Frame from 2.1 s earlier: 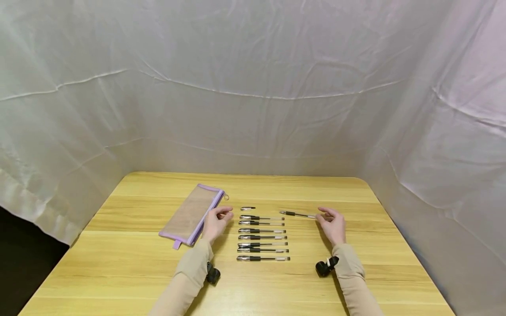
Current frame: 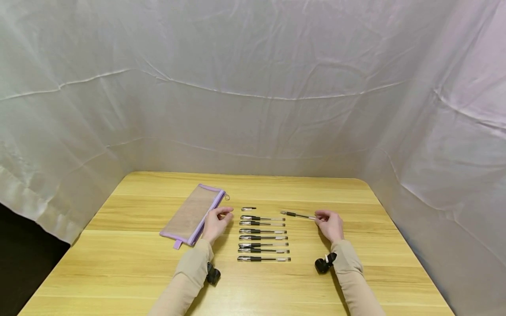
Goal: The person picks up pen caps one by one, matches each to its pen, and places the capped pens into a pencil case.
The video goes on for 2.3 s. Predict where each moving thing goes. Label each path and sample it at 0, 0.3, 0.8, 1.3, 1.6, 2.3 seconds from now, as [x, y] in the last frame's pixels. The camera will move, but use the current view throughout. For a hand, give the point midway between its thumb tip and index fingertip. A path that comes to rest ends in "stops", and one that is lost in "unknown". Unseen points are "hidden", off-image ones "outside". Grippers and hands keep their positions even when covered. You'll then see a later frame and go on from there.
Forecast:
black gel pen: [302, 216] [302, 216] [302, 214] [303, 209] [301, 208] [295, 207]
left hand: [234, 213] [234, 213] [233, 213] [234, 212] [234, 212] [241, 206]

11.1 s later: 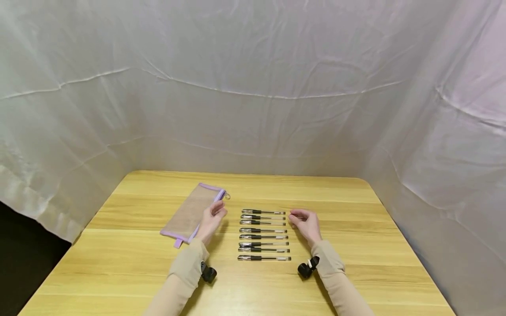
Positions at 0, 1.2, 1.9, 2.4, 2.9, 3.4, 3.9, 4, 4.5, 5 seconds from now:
purple mesh pencil case: [193, 213] [193, 213] [194, 219] [199, 226] [204, 230] [206, 228] [206, 228] [208, 227] stops
left hand: [225, 206] [204, 217] [205, 227] [211, 237] [214, 240] [213, 235] stops
right hand: [291, 215] [296, 217] [296, 221] [296, 225] [295, 230] [294, 236] [291, 247] [291, 249] [290, 254] [288, 258]

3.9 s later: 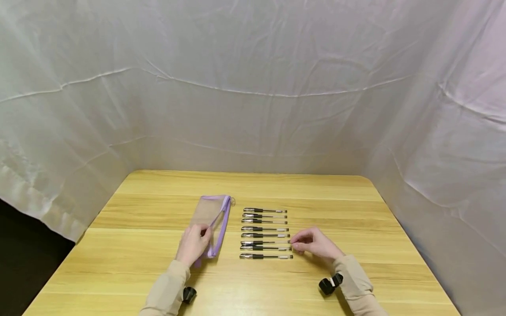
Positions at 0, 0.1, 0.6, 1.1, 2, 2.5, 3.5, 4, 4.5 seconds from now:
black gel pen: [266, 256] [266, 256] [266, 256] [266, 256] [267, 256] [267, 255] [267, 247] [267, 239] [265, 235]
right hand: [293, 246] [293, 247] [292, 252] [290, 257] [286, 259] [287, 258] [289, 255] [288, 252] [283, 246]

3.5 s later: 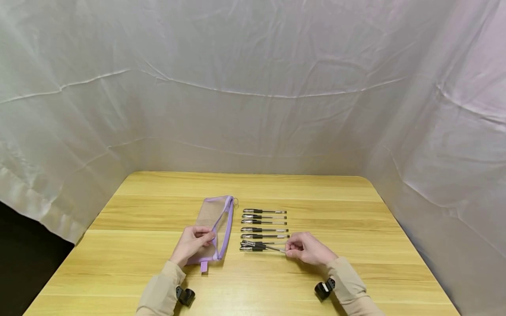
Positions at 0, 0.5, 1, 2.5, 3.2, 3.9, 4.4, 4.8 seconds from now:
black gel pen: [267, 248] [267, 240] [265, 236] [282, 223] [257, 227] [226, 229] [207, 231] [207, 232]
right hand: [288, 255] [287, 252] [282, 247] [277, 233] [255, 232] [232, 231] [250, 233] [269, 238]

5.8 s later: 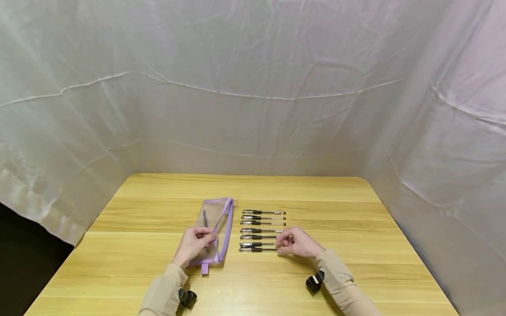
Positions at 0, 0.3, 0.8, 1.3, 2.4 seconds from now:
black gel pen: [265, 250] [265, 250] [265, 250] [265, 250] [268, 235]

